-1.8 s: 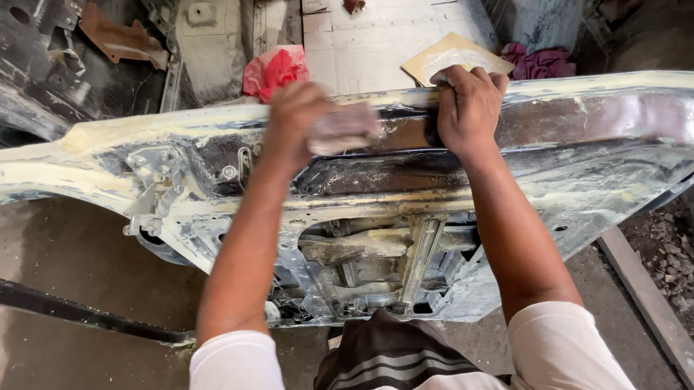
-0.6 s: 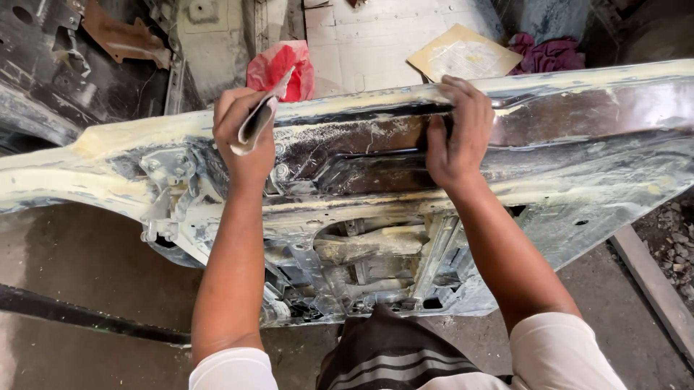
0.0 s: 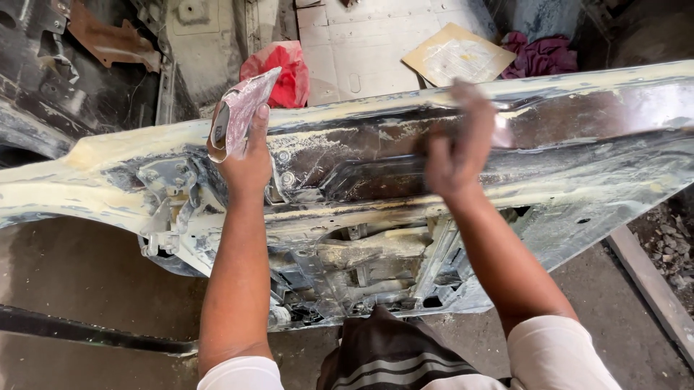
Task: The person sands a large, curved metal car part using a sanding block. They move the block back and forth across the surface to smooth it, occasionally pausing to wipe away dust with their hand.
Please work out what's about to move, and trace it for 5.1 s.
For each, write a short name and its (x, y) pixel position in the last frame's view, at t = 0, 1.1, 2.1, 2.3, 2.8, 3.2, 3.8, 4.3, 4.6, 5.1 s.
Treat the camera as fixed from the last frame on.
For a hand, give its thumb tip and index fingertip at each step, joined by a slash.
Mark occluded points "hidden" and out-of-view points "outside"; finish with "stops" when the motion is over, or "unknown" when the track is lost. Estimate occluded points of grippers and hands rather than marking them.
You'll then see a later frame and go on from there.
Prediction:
folded reddish sandpaper: (241, 113) (244, 93) (480, 80) (486, 78) (476, 84) (484, 82) (493, 78) (467, 81) (490, 74) (466, 79)
metal car door with filler patches: (369, 210) (390, 206) (421, 205) (425, 207) (429, 208) (430, 209) (431, 209) (434, 210) (435, 209) (440, 209)
left hand: (263, 107)/(246, 94) (269, 99)/(246, 73) (472, 90)/(458, 92) (474, 90)/(459, 93) (470, 91)/(454, 97) (477, 90)/(458, 96) (481, 85)/(462, 97) (470, 93)/(447, 102) (475, 91)/(455, 97) (467, 90)/(447, 96)
right hand: (445, 126)/(452, 91) (573, 99)/(592, 90) (503, 112)/(542, 75) (508, 112)/(543, 77) (505, 113)/(541, 82) (506, 113)/(540, 85) (509, 114)/(544, 85) (506, 115)/(542, 83) (509, 113)/(547, 81) (507, 117)/(567, 56)

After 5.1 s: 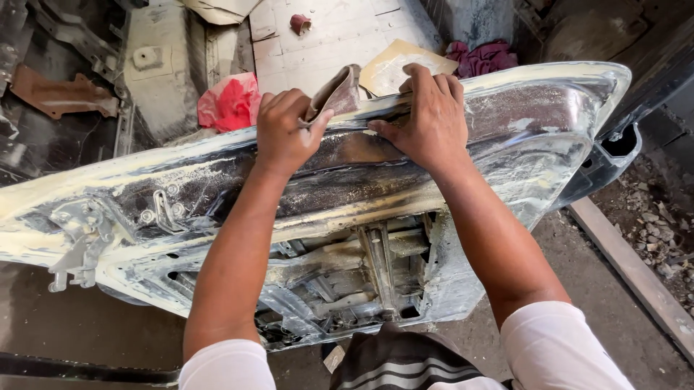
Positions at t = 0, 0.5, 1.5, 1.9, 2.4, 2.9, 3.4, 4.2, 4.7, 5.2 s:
folded reddish sandpaper: (334, 97) (350, 94) (374, 89) (375, 89) (306, 86) (179, 126) (178, 140) (173, 137) (177, 135) (182, 130)
metal car door with filler patches: (320, 222) (317, 222) (317, 222) (318, 222) (312, 225) (296, 222) (288, 229) (287, 223) (293, 219) (295, 218)
left hand: (338, 108)/(319, 115) (344, 107)/(329, 111) (361, 102)/(349, 109) (359, 103)/(348, 105) (302, 98)/(294, 102) (203, 137)/(183, 120) (202, 143)/(178, 121) (198, 141)/(175, 116) (203, 139)/(178, 119) (210, 139)/(183, 118)
right hand: (373, 129)/(408, 68) (377, 131)/(431, 42) (379, 128)/(434, 40) (381, 127)/(435, 39) (375, 130)/(416, 48) (269, 166)/(305, 108) (327, 159)/(344, 118) (372, 144)/(404, 93) (298, 189)/(297, 141) (325, 162)/(350, 102)

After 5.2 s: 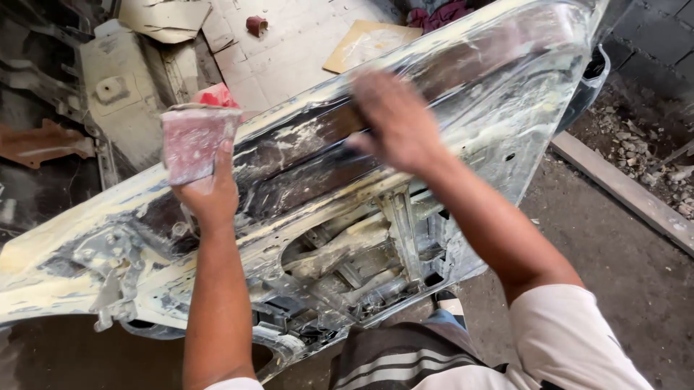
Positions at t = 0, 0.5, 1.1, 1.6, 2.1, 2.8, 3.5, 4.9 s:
folded reddish sandpaper: (198, 142) (275, 139) (380, 93) (421, 71) (424, 61) (357, 88) (341, 100) (327, 94)
metal car door with filler patches: (329, 204) (364, 186) (398, 180) (391, 186) (394, 185) (386, 189) (355, 199) (350, 202)
left hand: (227, 144)/(196, 130) (306, 136)/(271, 121) (388, 82)/(387, 77) (439, 57)/(415, 65) (433, 51)/(413, 67) (367, 85)/(355, 94) (356, 90)/(333, 102) (323, 94)/(311, 111)
right hand: (346, 141)/(356, 76) (527, 28)/outside (532, 33)/outside (533, 31)/outside (531, 32)/outside (535, 27)/outside (405, 89)/(408, 46) (396, 96)/(409, 42)

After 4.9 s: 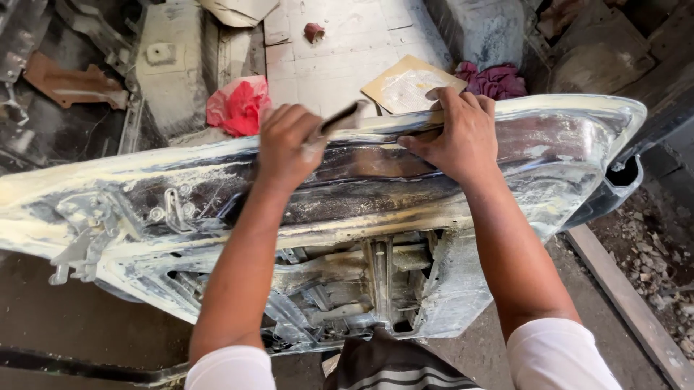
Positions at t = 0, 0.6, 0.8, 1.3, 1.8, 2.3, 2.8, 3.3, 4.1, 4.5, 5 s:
folded reddish sandpaper: (338, 121) (362, 123) (397, 118) (408, 122) (410, 121) (169, 143) (184, 145) (198, 136) (254, 126) (240, 125) (255, 149)
metal car door with filler patches: (326, 230) (323, 230) (319, 228) (316, 235) (323, 231) (306, 237) (282, 241) (283, 242) (295, 234) stops
left hand: (334, 121)/(318, 132) (352, 122)/(345, 126) (352, 125)/(366, 117) (357, 117)/(367, 120) (376, 123)/(375, 119) (187, 149)/(170, 139) (199, 150)/(186, 147) (213, 142)/(203, 132) (255, 126)/(247, 136) (244, 137)/(231, 134) (268, 142)/(246, 145)
right hand: (403, 143)/(429, 98) (401, 138)/(430, 95) (405, 137)/(426, 93) (408, 138)/(428, 102) (405, 137)/(435, 103) (362, 138)/(386, 113) (284, 137)/(308, 122) (516, 93)/(513, 68) (295, 158)/(318, 109) stops

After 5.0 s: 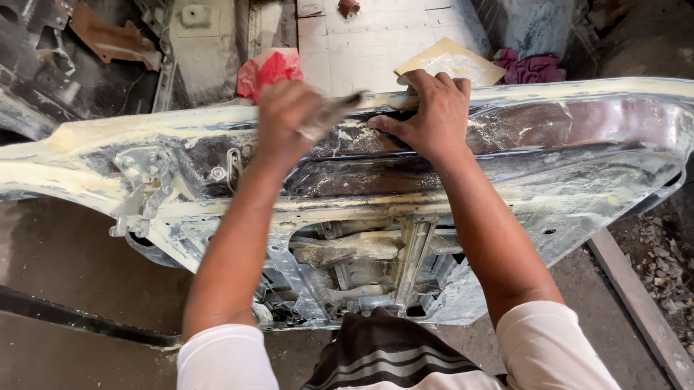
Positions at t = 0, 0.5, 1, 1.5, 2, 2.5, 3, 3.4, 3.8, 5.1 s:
folded reddish sandpaper: (331, 115) (349, 135) (370, 131) (383, 132) (387, 130) (381, 134) (384, 133) (363, 133) (336, 130) (279, 142)
left hand: (345, 109)/(322, 109) (337, 124)/(337, 114) (353, 129)/(360, 109) (357, 125)/(366, 110) (361, 126)/(371, 106) (350, 122)/(362, 112) (358, 115)/(370, 112) (346, 126)/(355, 114) (329, 131)/(333, 111) (262, 139)/(269, 127)
right hand: (370, 126)/(403, 78) (374, 127)/(405, 87) (385, 122)/(407, 81) (392, 109)/(406, 78) (385, 114)/(407, 81) (379, 117)/(408, 80) (398, 110)/(406, 82) (382, 139)/(405, 80) (378, 145)/(407, 76) (372, 147)/(397, 81)

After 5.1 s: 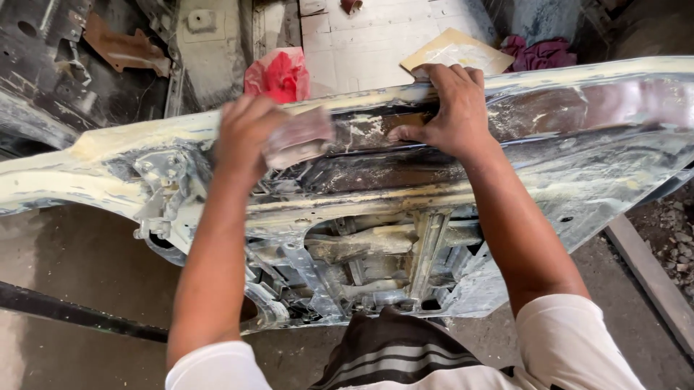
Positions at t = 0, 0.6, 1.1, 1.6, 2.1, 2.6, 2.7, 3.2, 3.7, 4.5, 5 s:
folded reddish sandpaper: (298, 136) (248, 117) (241, 113) (238, 105) (278, 97) (329, 83) (324, 82) (296, 89) (307, 82) (261, 114) (300, 138)
metal car door with filler patches: (371, 202) (353, 201) (368, 201) (368, 206) (368, 202) (353, 202) stops
left hand: (281, 134)/(288, 122) (267, 121)/(257, 104) (263, 119)/(249, 102) (261, 116)/(245, 102) (284, 106)/(276, 96) (318, 101)/(302, 95) (314, 104)/(299, 98) (293, 109)/(280, 105) (309, 101)/(292, 91) (275, 108)/(268, 104) (302, 131)/(293, 117)
right hand: (391, 137)/(415, 70) (312, 150)/(322, 101) (465, 123)/(490, 102) (369, 137)/(382, 92) (328, 121)/(356, 97) (324, 124)/(356, 67) (325, 125)/(358, 62) (325, 127)/(359, 60) (326, 126)/(364, 52) (332, 126)/(363, 56) (332, 127)/(360, 63)

